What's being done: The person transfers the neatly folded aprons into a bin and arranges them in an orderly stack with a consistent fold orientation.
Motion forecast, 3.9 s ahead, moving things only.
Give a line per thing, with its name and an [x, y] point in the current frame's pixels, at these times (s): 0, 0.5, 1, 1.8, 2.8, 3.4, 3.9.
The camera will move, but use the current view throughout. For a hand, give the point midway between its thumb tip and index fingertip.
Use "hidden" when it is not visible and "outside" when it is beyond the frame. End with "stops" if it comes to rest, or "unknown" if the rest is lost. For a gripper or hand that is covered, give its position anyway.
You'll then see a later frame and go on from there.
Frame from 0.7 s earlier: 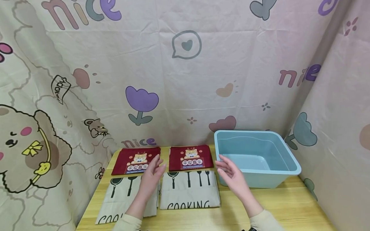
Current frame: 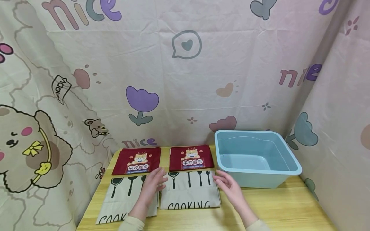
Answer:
left hand: [158, 170] [156, 175] [158, 177] [161, 180] [161, 187] [160, 185] [160, 184]
right hand: [214, 177] [216, 182] [218, 187] [217, 188] [216, 190] [215, 189] [213, 187]

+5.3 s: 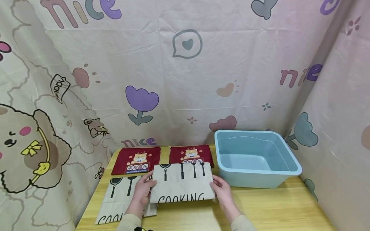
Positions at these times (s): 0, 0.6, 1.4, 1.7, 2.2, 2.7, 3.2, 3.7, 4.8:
folded white apron with utensil print: [183, 182] [178, 178] [175, 174] [175, 172] [176, 168] [180, 163] [186, 161] [195, 160] [223, 156]
left hand: [149, 178] [144, 174] [140, 168] [139, 167] [138, 161] [142, 156] [149, 155] [158, 153] [186, 150]
right hand: [207, 181] [204, 178] [203, 173] [203, 171] [205, 166] [209, 161] [215, 159] [224, 158] [251, 154]

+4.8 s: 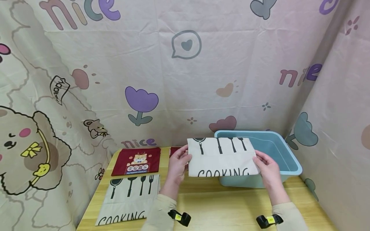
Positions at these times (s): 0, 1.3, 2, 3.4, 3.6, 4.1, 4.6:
folded white apron with utensil print: [223, 157] [251, 152] [256, 150] [259, 149] [259, 149] [248, 162] [248, 162]
left hand: [186, 151] [216, 146] [223, 144] [226, 142] [226, 142] [226, 143] [231, 143]
right hand: [251, 154] [278, 150] [286, 148] [288, 146] [288, 146] [285, 146] [280, 146]

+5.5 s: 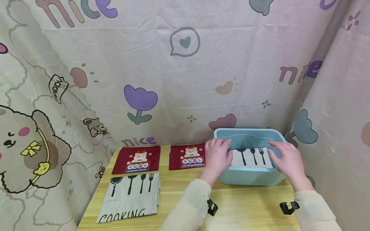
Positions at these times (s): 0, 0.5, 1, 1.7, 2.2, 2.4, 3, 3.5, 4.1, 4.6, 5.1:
left hand: [229, 146] [226, 147] [217, 149] [204, 148] [192, 149] [188, 149] [176, 150] [169, 152] [162, 156] [157, 162] [147, 169]
right hand: [268, 148] [264, 150] [253, 152] [237, 154] [228, 155] [224, 155] [213, 159] [207, 160] [200, 167] [198, 174] [197, 180]

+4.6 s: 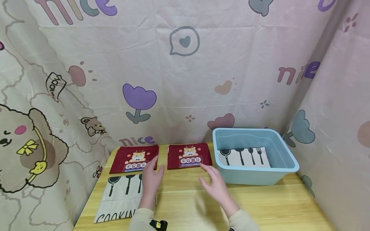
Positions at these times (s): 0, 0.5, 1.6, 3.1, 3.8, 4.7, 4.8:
left hand: [155, 161] [145, 168] [124, 179] [100, 189] [96, 190] stops
right hand: [197, 173] [196, 179] [183, 188] [168, 193] [163, 189] [159, 189] [159, 190]

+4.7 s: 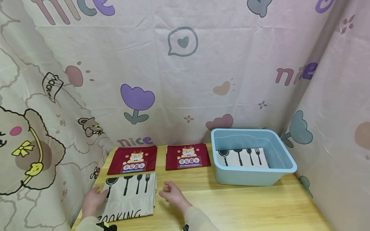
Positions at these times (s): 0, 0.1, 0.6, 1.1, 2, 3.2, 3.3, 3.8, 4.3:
folded white apron with utensil print: [125, 197] [125, 197] [125, 197] [126, 197] [130, 198] [133, 198] stops
left hand: [94, 193] [94, 193] [96, 195] [97, 195] [99, 194] [101, 197] [101, 197] [102, 195] [102, 192]

